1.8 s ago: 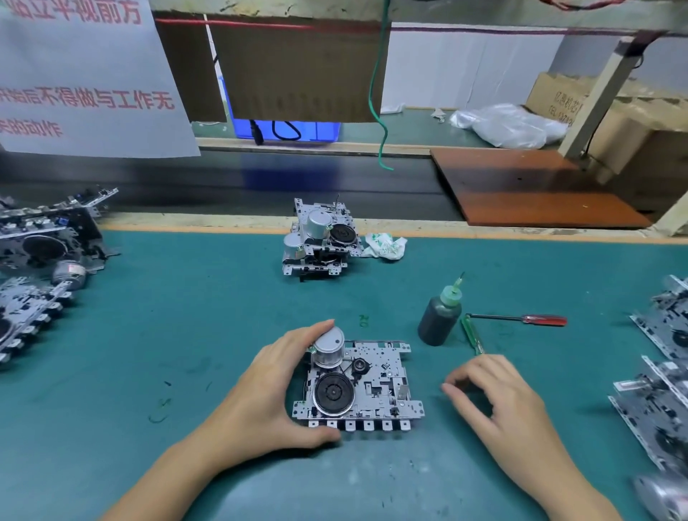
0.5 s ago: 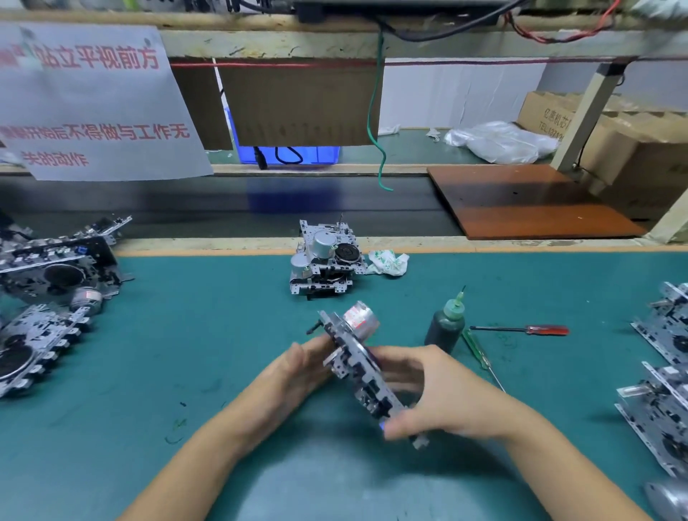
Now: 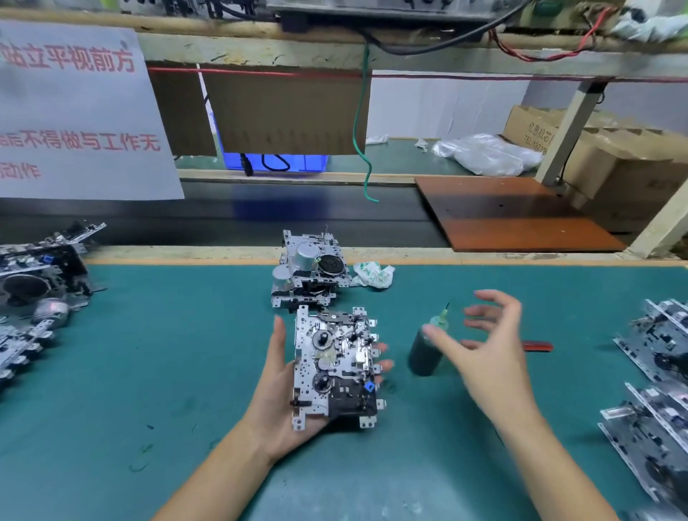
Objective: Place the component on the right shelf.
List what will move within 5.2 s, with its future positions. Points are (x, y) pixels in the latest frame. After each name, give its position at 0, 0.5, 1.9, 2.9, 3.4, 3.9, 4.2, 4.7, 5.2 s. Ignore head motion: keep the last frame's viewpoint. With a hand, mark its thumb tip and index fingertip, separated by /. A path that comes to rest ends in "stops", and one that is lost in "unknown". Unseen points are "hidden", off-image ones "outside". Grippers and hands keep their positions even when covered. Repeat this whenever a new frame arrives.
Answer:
metal cassette mechanism with motor: (338, 367) (341, 375) (341, 377) (350, 389) (361, 436) (380, 425) stops
dark lubricant bottle with green nozzle: (428, 347) (435, 321) (441, 332) (414, 326) (405, 332) stops
left hand: (294, 312)/(368, 333) (302, 323)/(371, 353) (309, 325)/(370, 351) (323, 320)/(391, 369) (358, 351)/(409, 409) (343, 410)/(292, 430) (382, 500)/(322, 483) (373, 503)/(307, 474) (381, 505)/(322, 472)
right hand: (420, 322)/(463, 298) (426, 320)/(440, 311) (433, 317)/(423, 329) (401, 334)/(420, 307) (421, 412)/(404, 394) (406, 475)/(451, 462) (410, 463)/(451, 454) (404, 472)/(452, 470) (407, 462)/(450, 460)

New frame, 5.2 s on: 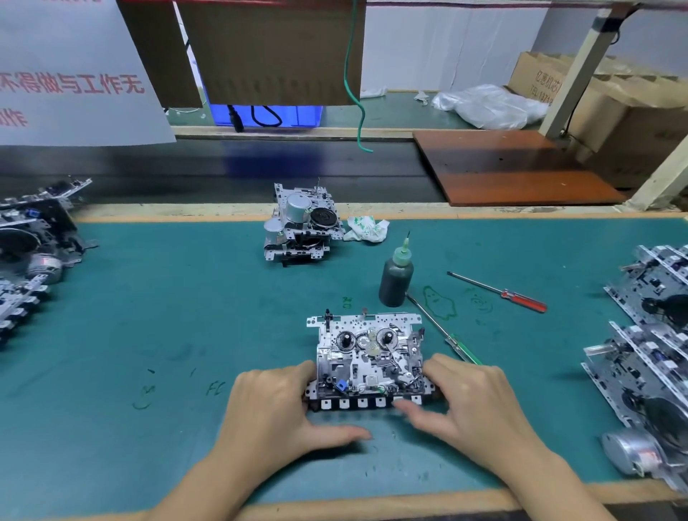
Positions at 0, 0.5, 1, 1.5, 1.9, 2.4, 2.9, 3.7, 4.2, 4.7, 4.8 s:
metal cassette mechanism with motor: (368, 362) (371, 366) (371, 367) (372, 371) (370, 373) (354, 363) (353, 337) (367, 333) stops
left hand: (370, 432)/(316, 407) (358, 437)/(313, 417) (363, 425)/(301, 413) (367, 450)/(297, 422) (362, 419)/(297, 408) (321, 364)/(284, 399) (318, 310)/(281, 347) (362, 307)/(379, 300) (363, 306)/(383, 300) (362, 305)/(383, 293) (362, 306)/(382, 299)
right hand: (395, 397)/(437, 396) (399, 402)/(445, 400) (397, 410)/(445, 409) (390, 413)/(446, 405) (398, 397)/(448, 406) (395, 346)/(428, 379) (373, 340)/(380, 300) (366, 337)/(370, 311) (372, 333)/(379, 291) (398, 321)/(393, 293) (379, 336)/(384, 280)

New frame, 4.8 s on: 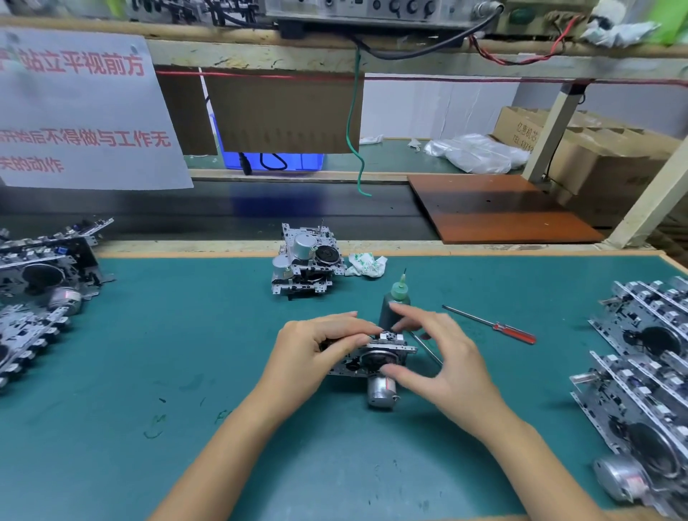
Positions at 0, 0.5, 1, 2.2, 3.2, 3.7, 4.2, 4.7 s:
metal cassette mechanism with motor: (372, 360) (372, 359) (372, 360) (374, 360) (421, 351) (603, 286) (631, 333) (602, 334)
left hand: (364, 336)/(383, 329) (363, 335)/(379, 325) (364, 335)/(380, 321) (366, 335)/(379, 326) (423, 316)/(412, 316) (609, 245)/(597, 229) (582, 322)/(617, 290) (370, 367)/(379, 347)
right hand: (380, 365)/(384, 312) (374, 365)/(375, 336) (391, 381)/(405, 367) (387, 382)/(399, 365) (434, 328)/(467, 345) (610, 262)/(648, 285) (625, 307)/(669, 337) (371, 375)/(391, 380)

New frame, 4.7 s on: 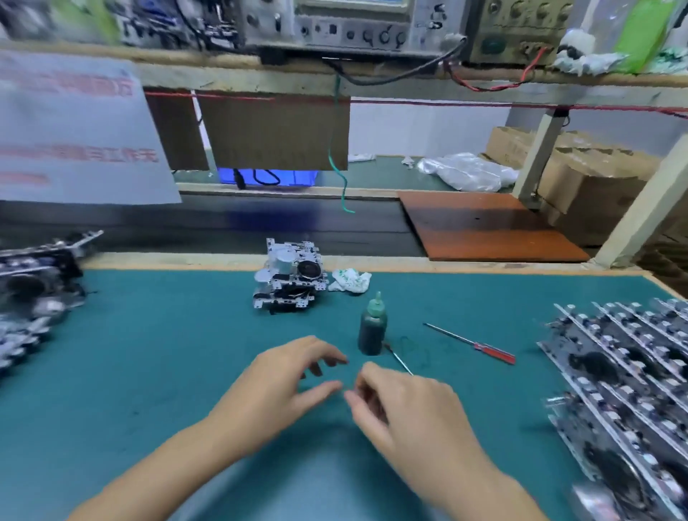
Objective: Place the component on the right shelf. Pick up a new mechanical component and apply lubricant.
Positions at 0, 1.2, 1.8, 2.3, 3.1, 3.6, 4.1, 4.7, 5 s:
metal cassette mechanism with motor: hidden outside (126, 369) (317, 410) (323, 409) (320, 412) (298, 376) (307, 385) (305, 383)
green-handled screwdriver: (403, 363) (403, 363) (403, 363) (403, 363) (403, 363) (403, 363) (403, 363) (399, 365) (425, 410)
left hand: (341, 384)/(351, 364) outside (84, 369)/(109, 360) (311, 461)/(310, 361) (309, 471)/(305, 364) (306, 484)/(307, 356) (264, 352)/(338, 363) (266, 326)/(340, 358) (274, 329)/(338, 367)
right hand: (336, 393)/(358, 399) outside (141, 371)/(146, 351) (341, 454)/(345, 430) (385, 397)/(378, 389) (329, 471)/(337, 345) (297, 409)/(262, 399) (385, 348)/(404, 350) (393, 354)/(402, 367)

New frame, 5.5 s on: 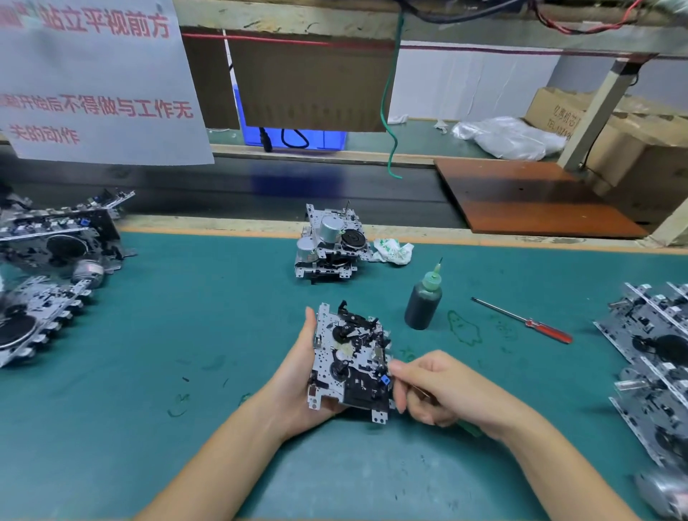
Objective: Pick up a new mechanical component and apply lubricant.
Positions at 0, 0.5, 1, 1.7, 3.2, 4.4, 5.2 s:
metal cassette mechanism with motor: (350, 362) (352, 363) (356, 363) (357, 343) (356, 363) (356, 362) (374, 393)
dark lubricant bottle with green nozzle: (424, 301) (424, 301) (424, 301) (424, 301) (480, 309) (471, 310) (461, 304)
green-handled screwdriver: (435, 403) (444, 413) (451, 408) (476, 374) (473, 351) stops
left hand: (314, 307)/(381, 345) (321, 307)/(383, 342) (331, 305)/(384, 343) (303, 296)/(382, 330) (331, 314)/(386, 339) (330, 315)/(387, 340) (377, 326)/(406, 368)
right hand: (381, 362)/(400, 410) (382, 366)/(420, 416) (379, 364)/(439, 406) (451, 305)/(437, 335) (491, 283)/(472, 297) (462, 292)/(453, 296) (442, 398)/(419, 347)

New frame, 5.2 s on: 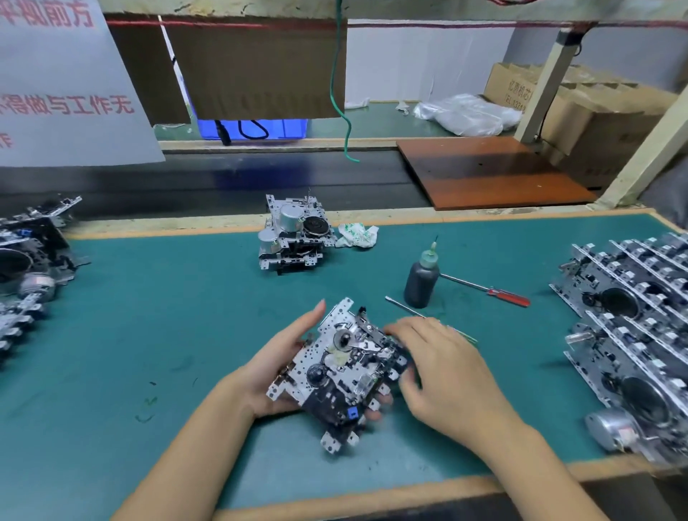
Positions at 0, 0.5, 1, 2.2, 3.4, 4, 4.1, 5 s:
metal cassette mechanism with motor: (342, 374) (350, 360) (350, 356) (350, 356) (352, 359) (350, 358) (352, 359) (346, 357)
left hand: (336, 308)/(372, 347) (330, 376)/(288, 371) (343, 401)/(290, 417) (337, 408)/(288, 408) (353, 411)/(295, 413) (356, 415)/(299, 412) (359, 419)/(304, 415) (305, 325)/(271, 376)
right hand: (408, 371)/(385, 325) (381, 396)/(412, 378) (376, 399)/(412, 383) (377, 391)/(410, 380) (379, 395)/(420, 390) (378, 396)/(416, 384) (378, 400)/(414, 383) (382, 311)/(405, 374)

